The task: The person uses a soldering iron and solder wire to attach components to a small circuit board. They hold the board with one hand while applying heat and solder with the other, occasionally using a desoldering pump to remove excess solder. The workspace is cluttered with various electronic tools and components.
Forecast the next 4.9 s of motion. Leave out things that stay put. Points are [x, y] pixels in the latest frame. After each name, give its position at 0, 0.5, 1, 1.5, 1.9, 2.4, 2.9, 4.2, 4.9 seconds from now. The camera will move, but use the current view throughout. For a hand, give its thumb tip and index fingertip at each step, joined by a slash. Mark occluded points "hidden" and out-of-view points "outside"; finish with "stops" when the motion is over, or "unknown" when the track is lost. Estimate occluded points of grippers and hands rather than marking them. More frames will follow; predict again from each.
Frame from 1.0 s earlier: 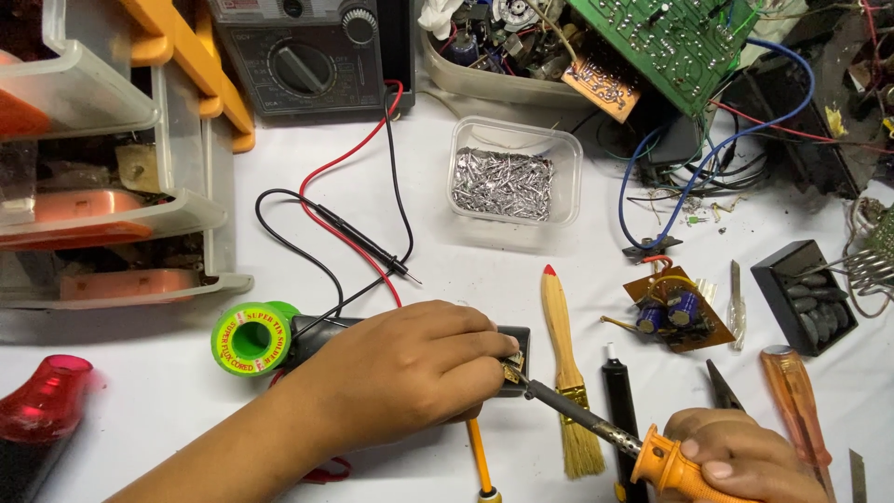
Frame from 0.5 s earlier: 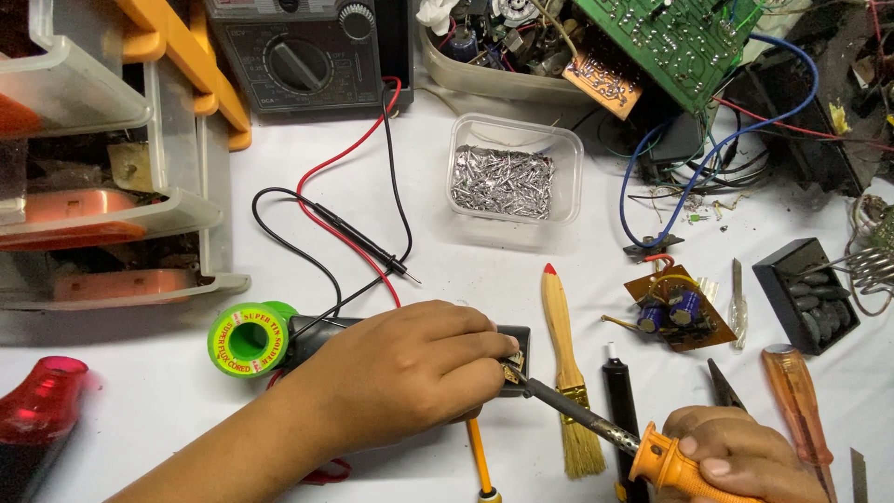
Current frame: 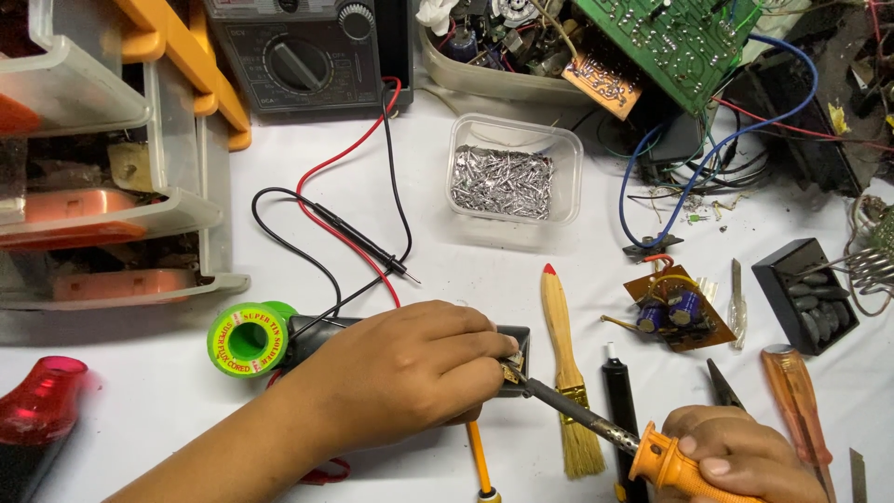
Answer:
orange-handled soldering iron: [652, 457] [725, 472] [668, 461] [657, 455] [669, 461] [667, 458] outside outside outside
left hand: [493, 361]/[476, 376] [490, 369]/[470, 379] [489, 374]/[471, 380] [492, 378]/[476, 378] [492, 375]/[471, 379] [489, 374]/[472, 379] [493, 391]/[470, 400] outside [472, 411]/[494, 359]
right hand: outside/[713, 463] [784, 482]/[766, 468] [733, 497]/[730, 465] [687, 499]/[715, 455] outside/[732, 463] [705, 500]/[731, 461] outside outside outside

